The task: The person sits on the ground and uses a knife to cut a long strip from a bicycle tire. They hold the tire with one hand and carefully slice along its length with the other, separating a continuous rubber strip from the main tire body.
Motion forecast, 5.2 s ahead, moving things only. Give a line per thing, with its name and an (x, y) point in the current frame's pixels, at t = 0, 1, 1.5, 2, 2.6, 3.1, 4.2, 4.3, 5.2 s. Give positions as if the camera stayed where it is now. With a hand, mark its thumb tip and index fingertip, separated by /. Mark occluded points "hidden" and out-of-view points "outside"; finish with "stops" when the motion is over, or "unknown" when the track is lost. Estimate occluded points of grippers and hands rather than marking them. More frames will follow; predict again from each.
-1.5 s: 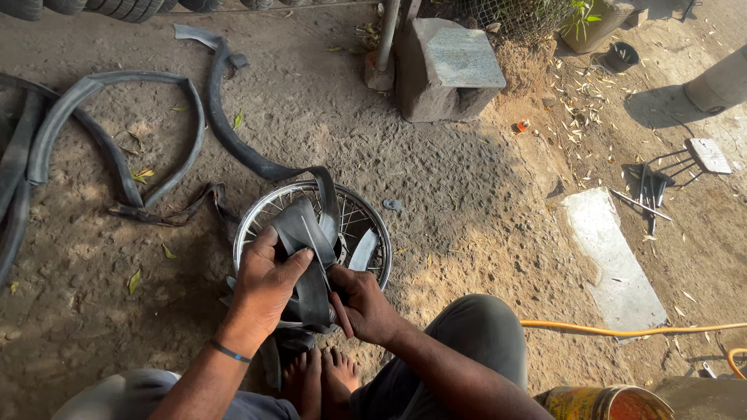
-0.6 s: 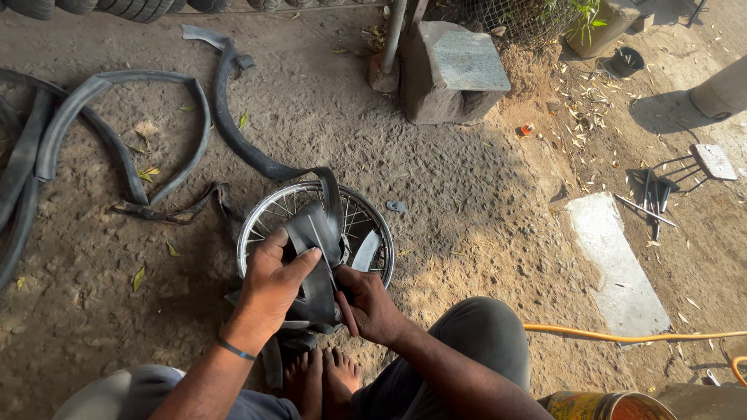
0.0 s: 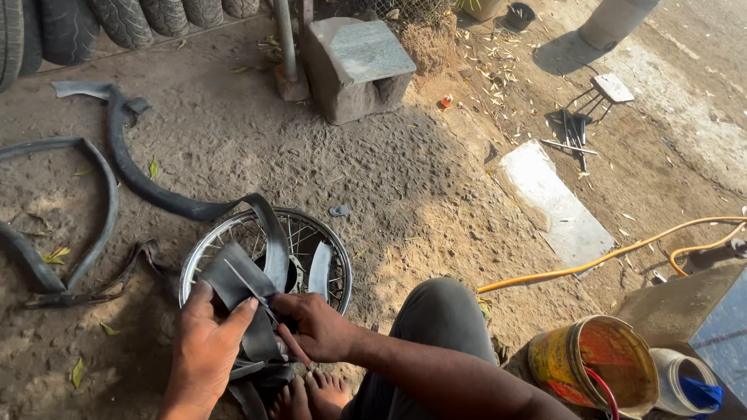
right hand: (274, 327)/(281, 321) (273, 321)/(277, 323) (265, 319)/(269, 317) (265, 321)/(259, 315) (264, 325)/(255, 305) (267, 327)/(262, 319) (262, 324)/(262, 319) (267, 323)/(264, 321) (268, 324)/(268, 318)

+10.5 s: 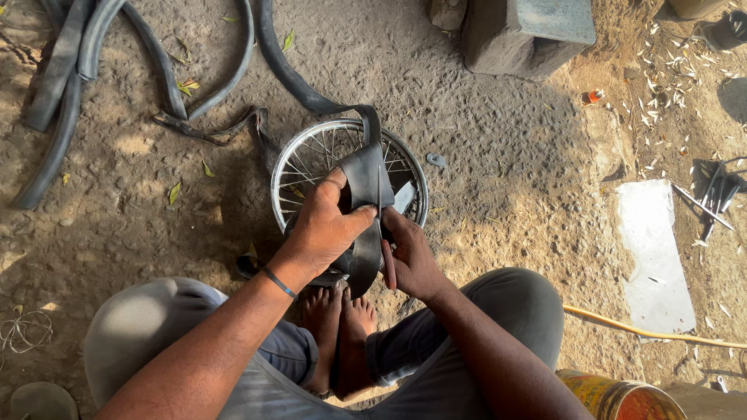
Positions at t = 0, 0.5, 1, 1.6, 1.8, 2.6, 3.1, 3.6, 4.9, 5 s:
red-handled cutting tool: (381, 229) (379, 231) (377, 228) (375, 229) (386, 233) (362, 231) (365, 235) stops
black rubber inner tube: (363, 189) (361, 186) (359, 188) (356, 184) (369, 187) (343, 193) (348, 193) (346, 189) (349, 189) (356, 189)
left hand: (373, 209)/(373, 181) (367, 201)/(367, 175) (369, 206)/(367, 180) (362, 202)/(362, 178) (371, 203)/(371, 178) (344, 208)/(344, 184) (354, 215)/(352, 195) (349, 206)/(347, 181) (358, 207)/(359, 181) (361, 208)/(359, 183)
right hand: (372, 239)/(366, 219) (374, 234)/(367, 231) (371, 236)/(366, 232) (369, 238)/(362, 231) (380, 241)/(365, 232) (364, 250)/(366, 242) (366, 246)/(363, 237) (367, 251)/(361, 233) (367, 246)/(374, 250) (369, 246)/(373, 245)

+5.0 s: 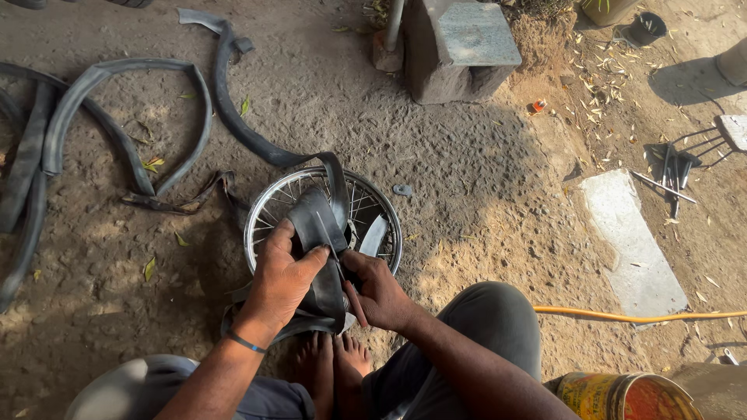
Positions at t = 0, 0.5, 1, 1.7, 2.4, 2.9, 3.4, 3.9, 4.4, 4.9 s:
right hand: (340, 282)/(345, 281) (335, 279)/(339, 278) (329, 284)/(328, 280) (333, 281)/(325, 274) (333, 283)/(327, 278) (330, 281)/(332, 275) (331, 285)/(339, 284) (328, 284)/(329, 282) (331, 281)/(326, 277) (332, 283)/(336, 279)

